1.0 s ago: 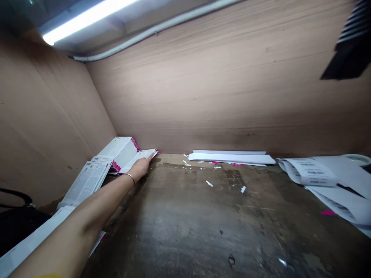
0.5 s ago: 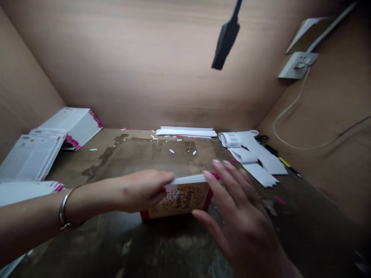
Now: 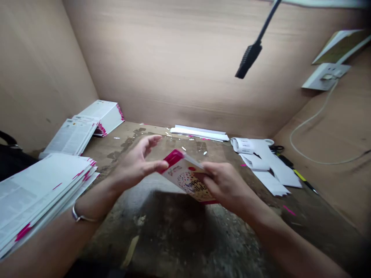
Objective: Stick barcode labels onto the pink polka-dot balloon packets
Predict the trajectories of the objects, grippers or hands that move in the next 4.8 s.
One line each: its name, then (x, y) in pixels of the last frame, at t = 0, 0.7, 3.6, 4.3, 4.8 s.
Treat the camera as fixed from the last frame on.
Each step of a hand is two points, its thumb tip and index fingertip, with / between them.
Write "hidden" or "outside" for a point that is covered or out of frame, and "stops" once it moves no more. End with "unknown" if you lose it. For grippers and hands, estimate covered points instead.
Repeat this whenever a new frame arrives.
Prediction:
bundle of pink polka-dot balloon packets: (187, 178) (187, 195) hidden (185, 207) (185, 207)
white paper strip: hidden hidden (206, 133) (223, 209) (215, 200)
left hand: (170, 167)/(167, 147) (176, 201)/(176, 190) (196, 134)/(195, 135) (202, 182)/(199, 184) (188, 186)/(186, 181)
right hand: (198, 176)/(194, 180) (194, 206)/(188, 200) unknown

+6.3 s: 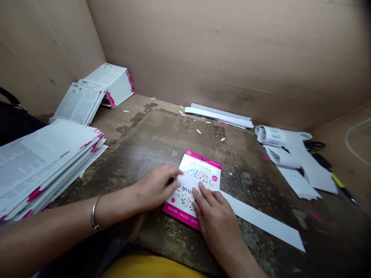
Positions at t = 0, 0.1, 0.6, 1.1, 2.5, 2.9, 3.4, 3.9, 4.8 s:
bundle of pink polka-dot balloon packets: (193, 189) (193, 189) (198, 190) (208, 197) (206, 195) (203, 193) (204, 197) (198, 193) (202, 191)
white paper strip: (241, 208) (242, 208) (253, 212) (212, 193) (204, 185) (202, 184) (204, 191) (193, 185) (189, 184)
left hand: (180, 187)/(184, 179) (178, 174)/(178, 164) (203, 182)/(194, 173) (203, 189)/(190, 168) (183, 173)/(184, 176) (184, 167)/(182, 169) (184, 183)/(184, 186) (183, 173)/(182, 177) (184, 182)/(186, 183)
right hand: (197, 202)/(193, 190) (198, 202)/(193, 189) (202, 205)/(196, 191) (210, 215)/(224, 192) (222, 198)/(212, 186) (216, 194)/(209, 184) (216, 199)/(220, 188) (202, 205)/(197, 187) (184, 209)/(188, 183)

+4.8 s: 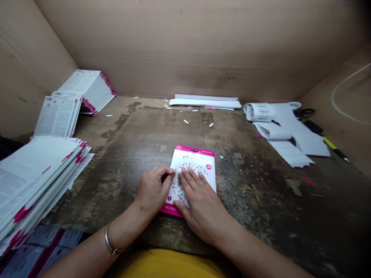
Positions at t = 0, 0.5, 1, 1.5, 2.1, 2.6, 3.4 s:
left hand: (173, 174)/(176, 175) (168, 169)/(168, 169) (175, 175)/(175, 177) (176, 176)/(176, 177) (170, 174)/(171, 176) (168, 167)/(164, 168) (175, 181)/(176, 181)
right hand: (176, 199)/(178, 174) (175, 202)/(177, 176) (172, 203)/(173, 175) (188, 210)/(185, 182) (182, 210)/(180, 182) stops

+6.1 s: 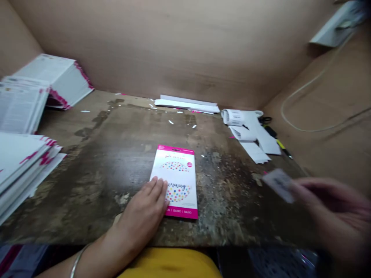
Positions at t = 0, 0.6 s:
barcode label: (279, 185) (173, 175)
right hand: (299, 184)/(292, 185) (176, 172)/(180, 176)

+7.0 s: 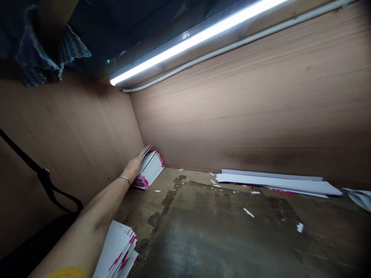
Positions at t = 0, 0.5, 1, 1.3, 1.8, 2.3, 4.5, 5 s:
bundle of pink polka-dot balloon packets: (142, 154) (191, 167) outside (276, 275) outside outside hidden outside
white paper strip: hidden hidden (301, 218) (301, 218) (301, 218) (301, 218) (280, 187) (344, 240)
left hand: (143, 164)/(145, 155) (174, 177)/(182, 149) outside outside/(187, 219) unknown

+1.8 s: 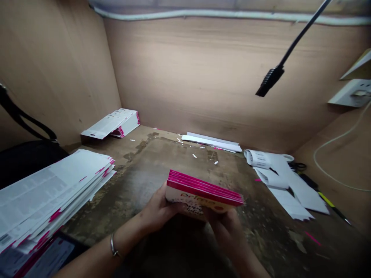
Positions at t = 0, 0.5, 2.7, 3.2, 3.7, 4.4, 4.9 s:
bundle of pink polka-dot balloon packets: (200, 199) (188, 212) hidden (186, 215) (186, 215) (186, 215) (192, 218)
white paper strip: (211, 144) (211, 144) (215, 140) (224, 150) (221, 193) (217, 202) (204, 204)
left hand: (184, 205)/(183, 187) (179, 199)/(173, 182) (193, 140)/(191, 139) (207, 149)/(208, 151) (202, 183)/(204, 170) (188, 188)/(187, 191) (178, 220)/(183, 216)
right hand: (207, 209)/(203, 197) (201, 196)/(196, 194) unknown

